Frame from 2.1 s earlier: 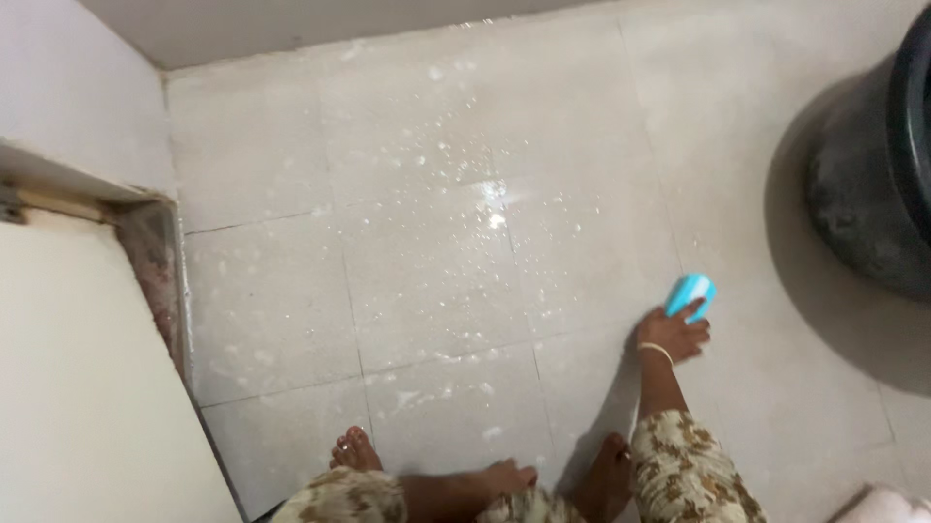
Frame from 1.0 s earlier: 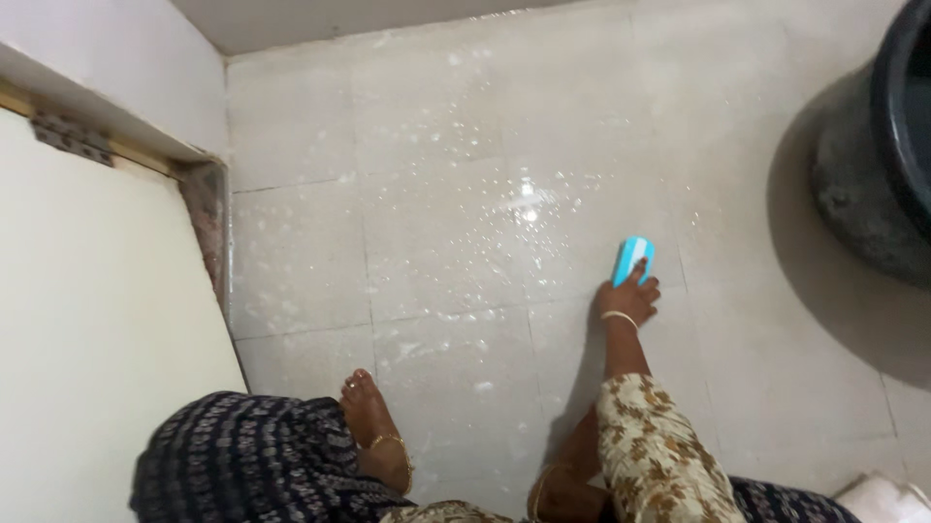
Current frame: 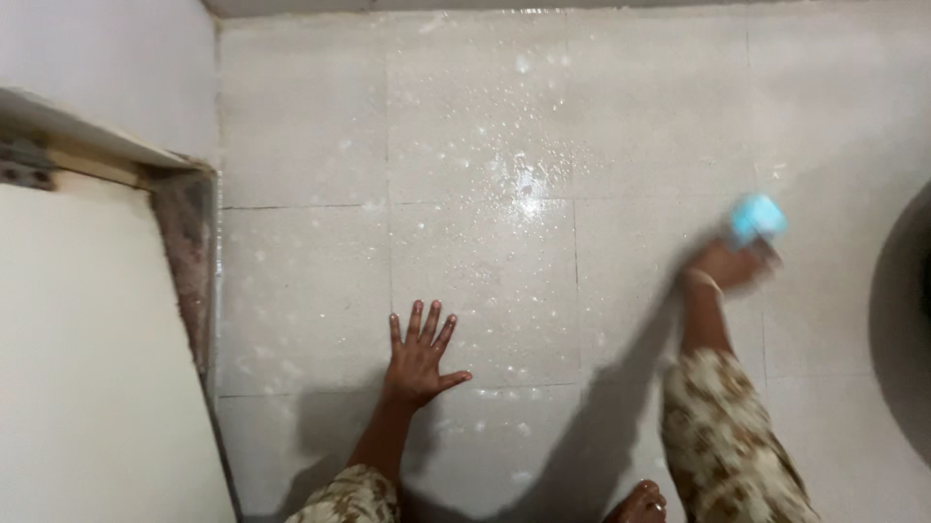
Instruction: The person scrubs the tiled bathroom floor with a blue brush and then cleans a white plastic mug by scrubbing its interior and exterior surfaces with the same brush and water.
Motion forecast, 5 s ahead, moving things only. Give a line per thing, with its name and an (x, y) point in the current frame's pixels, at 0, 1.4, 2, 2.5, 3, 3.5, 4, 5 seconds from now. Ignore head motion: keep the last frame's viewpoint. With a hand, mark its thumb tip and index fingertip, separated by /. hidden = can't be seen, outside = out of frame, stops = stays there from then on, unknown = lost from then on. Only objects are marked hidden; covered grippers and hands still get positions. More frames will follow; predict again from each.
blue scrub brush: (755, 224) (803, 356) (282, 358) (865, 463) (366, 206) (865, 423) (314, 200) (478, 302)
left hand: (473, 376)/(452, 313) (461, 347)/(408, 317) (450, 334)/(406, 302) (470, 338)/(432, 305) (476, 326)/(444, 287) (282, 352)/(240, 356) (268, 354)/(223, 365) (438, 333)/(409, 304)
right hand: (735, 222)/(778, 229) (769, 344)/(815, 362) (318, 364)/(290, 358) (799, 338)/(844, 367) (364, 256)/(361, 210) (817, 398)/(875, 426) (343, 236)/(352, 212) (480, 334)/(488, 317)

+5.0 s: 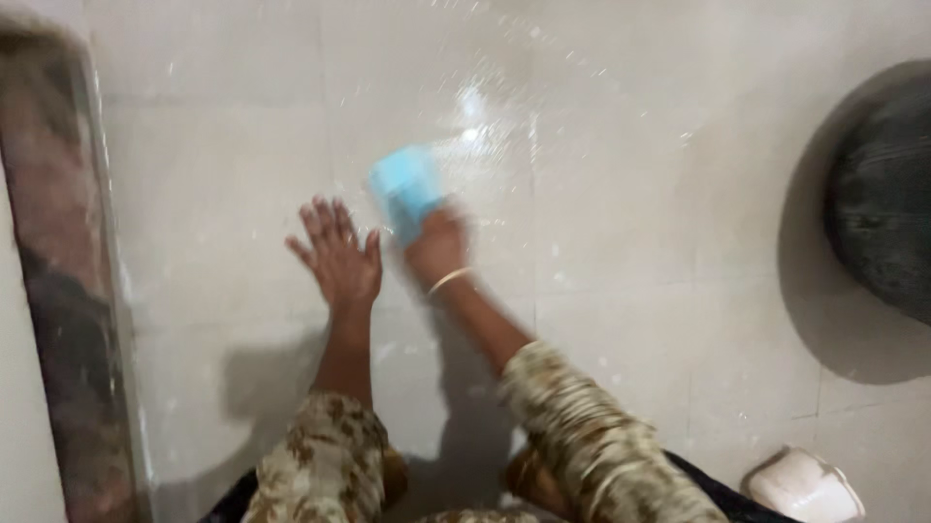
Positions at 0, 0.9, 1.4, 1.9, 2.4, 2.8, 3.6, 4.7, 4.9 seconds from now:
blue scrub brush: (409, 195) (545, 138) outside outside outside (215, 1) outside outside outside
left hand: (369, 236)/(332, 205) (470, 324)/(479, 280) (449, 311)/(457, 263) (436, 299)/(447, 252) (428, 295)/(443, 249) (435, 296)/(446, 250) (439, 310)/(450, 262) (521, 160)/(517, 105) (521, 161)/(516, 104)
right hand: (417, 234)/(424, 216) (499, 181)/(497, 154) (675, 11)/outside (555, 77)/(557, 57) (637, 36)/(685, 30) (297, 64)/(283, 48) (626, 46)/(659, 15) (684, 34)/outside (832, 30)/(896, 7)

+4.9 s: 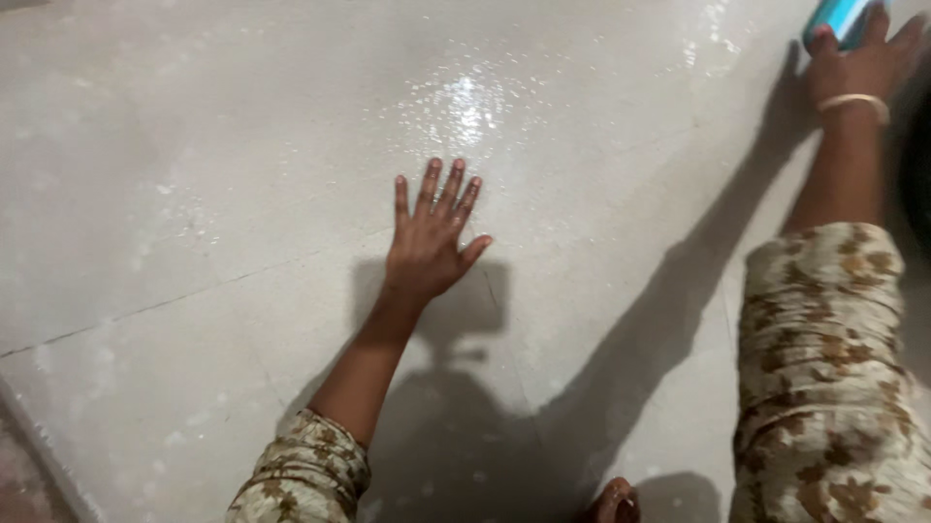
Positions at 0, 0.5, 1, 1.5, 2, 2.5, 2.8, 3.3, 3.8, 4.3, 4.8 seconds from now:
blue scrub brush: (841, 19) (589, 57) (741, 271) (637, 313) (793, 318) (548, 274) (717, 270) (509, 218) (763, 211) (396, 193) (795, 237)
left hand: (490, 240)/(475, 181) (489, 217)/(464, 157) (455, 411)/(419, 336) (430, 466)/(423, 356) (430, 481)/(428, 366) (449, 461)/(430, 374) outside outside (556, 479)/(545, 379) (432, 436)/(424, 320) (434, 436)/(421, 319)
right hand: (812, 38)/(881, 5) (541, 115)/(548, 86) (643, 261)/(664, 229) (557, 279)/(563, 252) (690, 281)/(722, 276) (495, 261)/(501, 226) (619, 235)/(637, 210) (454, 231)/(453, 200) (670, 208)/(696, 189) (399, 220)/(387, 185) (692, 224)/(742, 208)

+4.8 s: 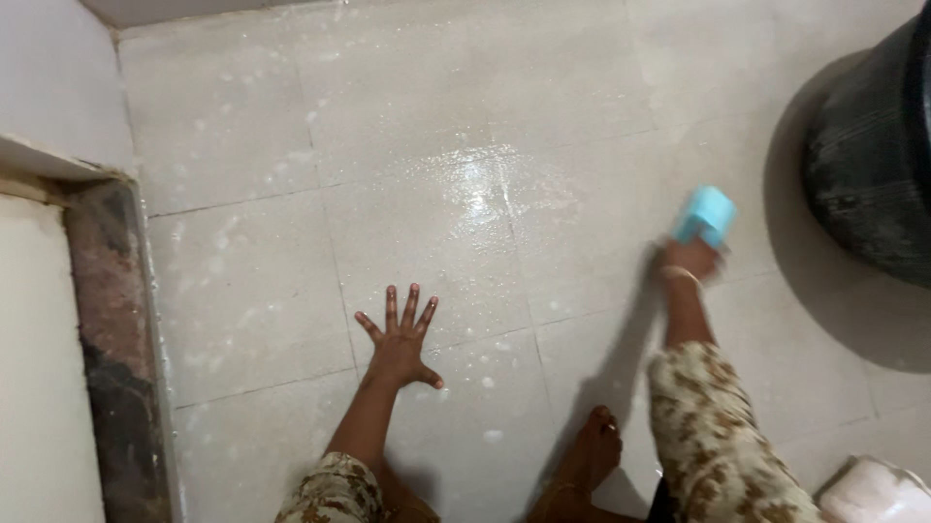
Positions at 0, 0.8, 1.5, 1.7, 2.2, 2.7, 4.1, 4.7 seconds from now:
blue scrub brush: (704, 219) (613, 214) (489, 209) (532, 194) (822, 318) (446, 206) (671, 244) (359, 235)
left hand: (440, 394)/(434, 298) (446, 406)/(438, 313) (448, 407)/(438, 312) (448, 407)/(437, 314) (452, 407)/(440, 313) (456, 384)/(446, 300) (443, 377)/(432, 288) (453, 369)/(429, 306)
right hand: (659, 238)/(700, 224) (601, 252)/(602, 241) (493, 257)/(482, 219) (544, 231)/(540, 206) (767, 305)/(806, 303) (448, 255)/(453, 218) (616, 242)/(658, 229) (359, 295)/(368, 250)

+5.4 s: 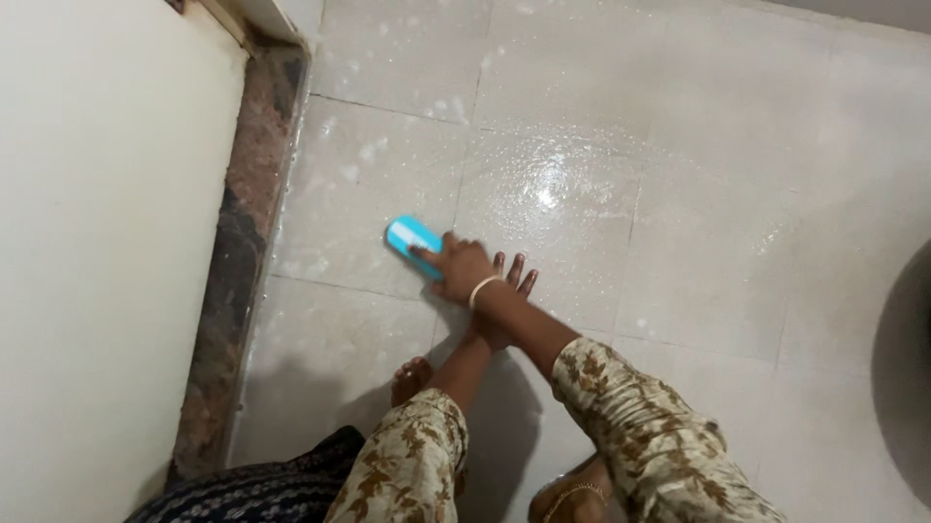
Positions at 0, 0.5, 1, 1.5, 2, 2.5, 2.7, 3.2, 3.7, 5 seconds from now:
blue scrub brush: (417, 245) (761, 244) (680, 127) (691, 141) outside (924, 345) outside (714, 365) (746, 369) outside
left hand: (536, 337)/(533, 274) (456, 223)/(417, 185) (504, 254)/(485, 209) (512, 287)/(491, 241) (552, 338)/(529, 277) (625, 409)/(638, 336) (625, 412)/(638, 339) (632, 417)/(646, 339) (639, 426)/(687, 368) (661, 450)/(718, 398)
right hand: (442, 266)/(417, 230) (713, 264)/(772, 241) (649, 168)/(663, 164) (655, 181)/(677, 162) (824, 375)/(882, 384) (858, 352)/(870, 362) outside (678, 396)/(711, 362) (720, 404)/(748, 367) (876, 443)/(916, 451)

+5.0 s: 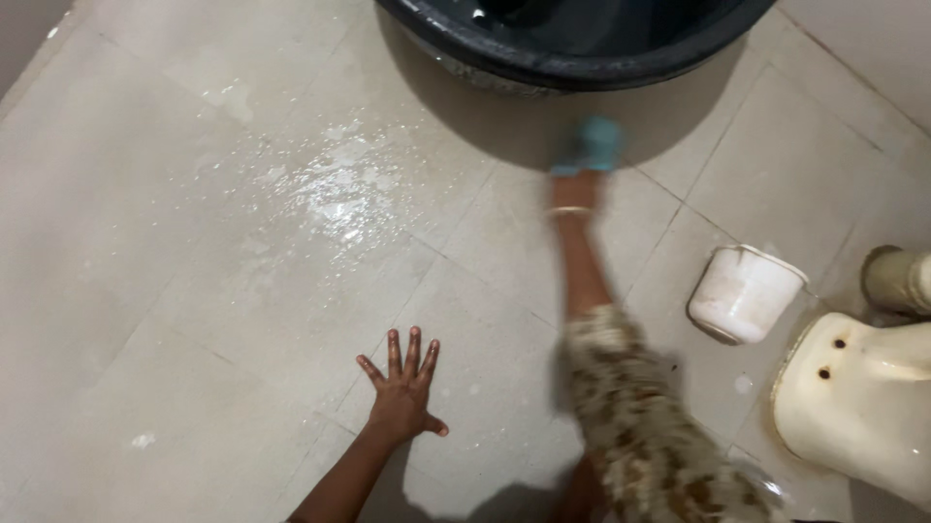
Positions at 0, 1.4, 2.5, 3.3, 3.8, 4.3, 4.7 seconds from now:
blue scrub brush: (588, 150) (666, 246) (613, 177) (497, 223) (635, 309) (433, 365) (356, 346)
left hand: (443, 437)/(429, 341) (445, 432)/(430, 336) (451, 429)/(432, 335) (454, 423)/(431, 339) (469, 416)/(425, 339) (460, 404)/(434, 347) (369, 379)/(363, 342)
right hand: (544, 181)/(563, 150) (612, 256)/(655, 233) (584, 201)/(600, 178) (494, 256)/(505, 233) (591, 315)/(624, 305) (492, 360)/(494, 341) (529, 390)/(589, 335)

